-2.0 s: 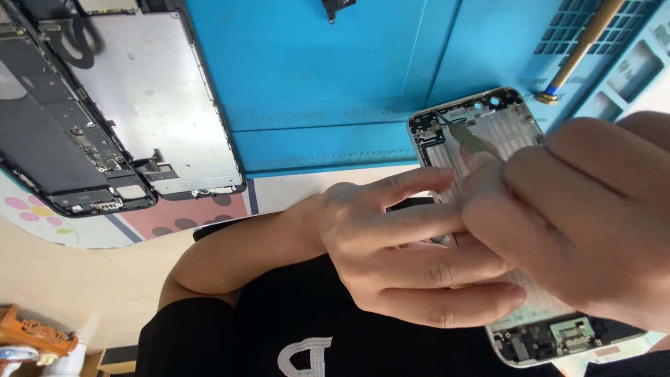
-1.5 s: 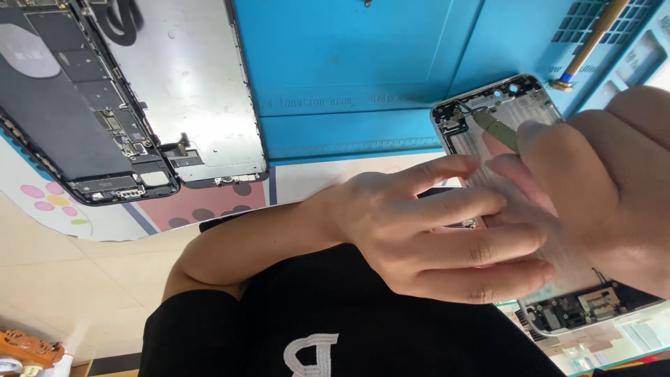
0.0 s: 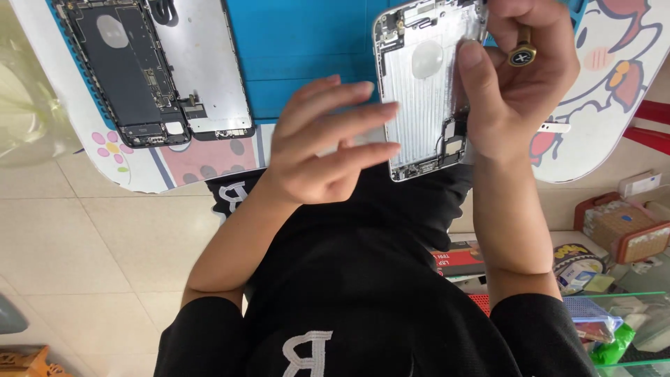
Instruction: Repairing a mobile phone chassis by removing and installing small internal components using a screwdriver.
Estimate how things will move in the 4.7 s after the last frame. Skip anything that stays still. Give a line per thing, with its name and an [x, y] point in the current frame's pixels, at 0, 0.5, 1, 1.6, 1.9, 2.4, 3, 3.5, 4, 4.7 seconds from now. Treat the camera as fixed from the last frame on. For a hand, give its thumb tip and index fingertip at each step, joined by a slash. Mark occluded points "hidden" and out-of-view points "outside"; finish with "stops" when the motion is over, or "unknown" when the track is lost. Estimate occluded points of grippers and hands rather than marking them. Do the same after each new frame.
silver phone back housing: [429, 86] [407, 104] [406, 97] [404, 116] [389, 143] [361, 180] [357, 178] [380, 184] [378, 184] [380, 174]
brass precision screwdriver: [521, 44] [487, 74] [486, 63] [495, 59] [471, 66] [525, 108] [414, 209] [359, 225] [356, 218] [357, 206]
left hand: [364, 133]/[392, 145] [358, 67]/[364, 37] [355, 64]/[360, 32] [326, 105]/[400, 20] [299, 91]/[377, 49] [267, 119]/[368, 83] [261, 177]/[336, 128] [250, 213]/[303, 156] [251, 215]/[302, 160] [260, 201]/[326, 163]
right hand: [469, 42]/[505, 19] [441, 69]/[465, 43] [439, 64]/[463, 36] [444, 81]/[470, 43] [419, 141]/[436, 46] [528, 141]/[515, 131] [434, 200]/[443, 191] [359, 224]/[369, 213] [356, 211]/[365, 206] [357, 216]/[365, 199]

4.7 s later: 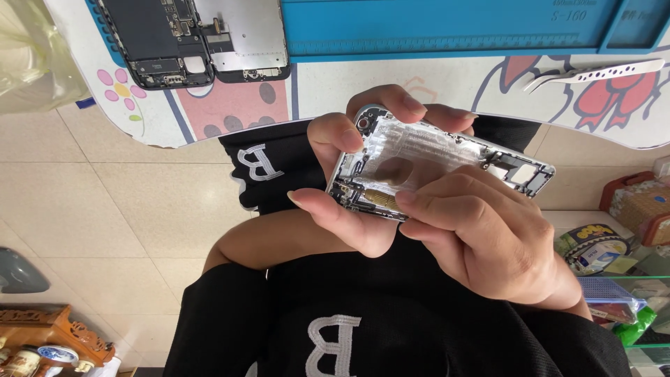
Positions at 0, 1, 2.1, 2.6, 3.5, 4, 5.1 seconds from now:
silver phone back housing: [431, 170] [427, 163] [423, 161] [476, 59] [483, 28] [490, 28] [490, 28]
brass precision screwdriver: [403, 206] [402, 196] [532, 150] [559, 64] [504, 60] [608, 58] [630, 30]
left hand: [287, 191]/[368, 153] [286, 190]/[360, 145] [354, 75]/[456, 58] [440, 86]/[440, 35] [441, 67]/[448, 33] outside outside
right hand: [400, 217]/[416, 199] [391, 195]/[405, 198] [459, 167]/[489, 171] [506, 65]/[536, 93] [475, 28]/outside [540, 25]/[600, 30] outside/[609, 13]

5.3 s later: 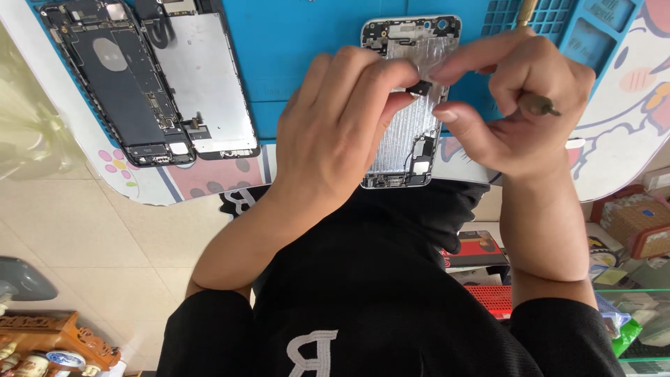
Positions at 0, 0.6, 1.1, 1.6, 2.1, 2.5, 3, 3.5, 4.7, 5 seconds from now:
brass precision screwdriver: [532, 104] [537, 98] [546, 115] [540, 105] [475, 43] [545, 33] [533, 40] [475, 80] [458, 118] [438, 119]
small black metal bracket: [420, 88] [427, 99] [424, 101] [427, 96] [396, 34] [427, 27] [419, 36] [399, 41] [387, 40] [383, 41]
left hand: [409, 97]/[403, 74] [413, 116]/[414, 82] [415, 118]/[408, 88] [394, 121]/[394, 92] [383, 115]/[376, 74] [384, 113]/[373, 56] [380, 114]/[378, 60] [381, 108]/[378, 60] [375, 105]/[375, 61] [376, 102]/[377, 54]
right hand: [435, 103]/[509, 102] [440, 93]/[509, 113] [427, 112]/[511, 110] [434, 103]/[512, 109] [418, 49]/[447, 40] [453, 43]/[510, 67] [451, 64]/[506, 80] [425, 65]/[468, 78] [453, 63]/[477, 95] [430, 65]/[454, 98]

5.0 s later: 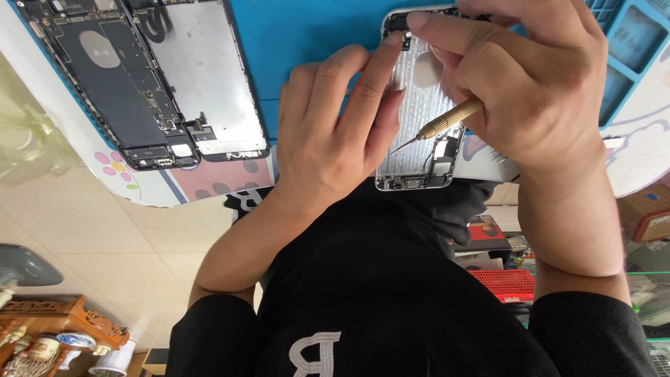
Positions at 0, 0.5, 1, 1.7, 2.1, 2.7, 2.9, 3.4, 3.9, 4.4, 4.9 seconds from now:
brass precision screwdriver: [461, 112] [471, 122] [494, 108] [540, 111] outside outside outside outside outside [550, 29] [538, 46]
tiny screw: hidden outside outside outside outside outside outside outside outside [413, 14] [406, 19]
right hand: [454, 50]/[480, 90] [451, 46]/[447, 43] [447, 40]/[496, 89] [462, 44]/[517, 85] [494, 30]/[508, 18] outside outside outside [513, 15]/outside [503, 38]/[498, 17] [488, 46]/[481, 31]

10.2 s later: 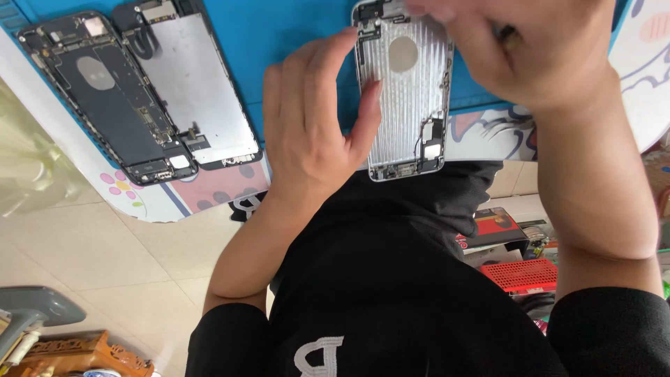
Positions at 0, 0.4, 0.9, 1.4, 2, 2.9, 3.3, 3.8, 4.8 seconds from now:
brass precision screwdriver: [508, 35] [426, 28] [451, 26] outside [385, 29] outside [449, 13] outside [465, 4]
tiny screw: hidden outside outside outside [294, 6] [337, 55] [333, 73] [340, 59] [344, 51]
left hand: [368, 83]/[344, 41] [369, 85]/[347, 43] [371, 82]/[349, 40] [373, 90]/[352, 46] [384, 111]/[345, 121] [344, 66]/[312, 36] [348, 71]/[328, 61] [343, 72]/[323, 56] [351, 61]/[333, 44]
right hand: outside/[466, 7] [405, 64]/[391, 25] [423, 50]/[412, 43] [538, 6]/outside [366, 26]/[345, 10] outside/[447, 9] outside/[428, 24] outside/[432, 11] [494, 8]/[425, 13]

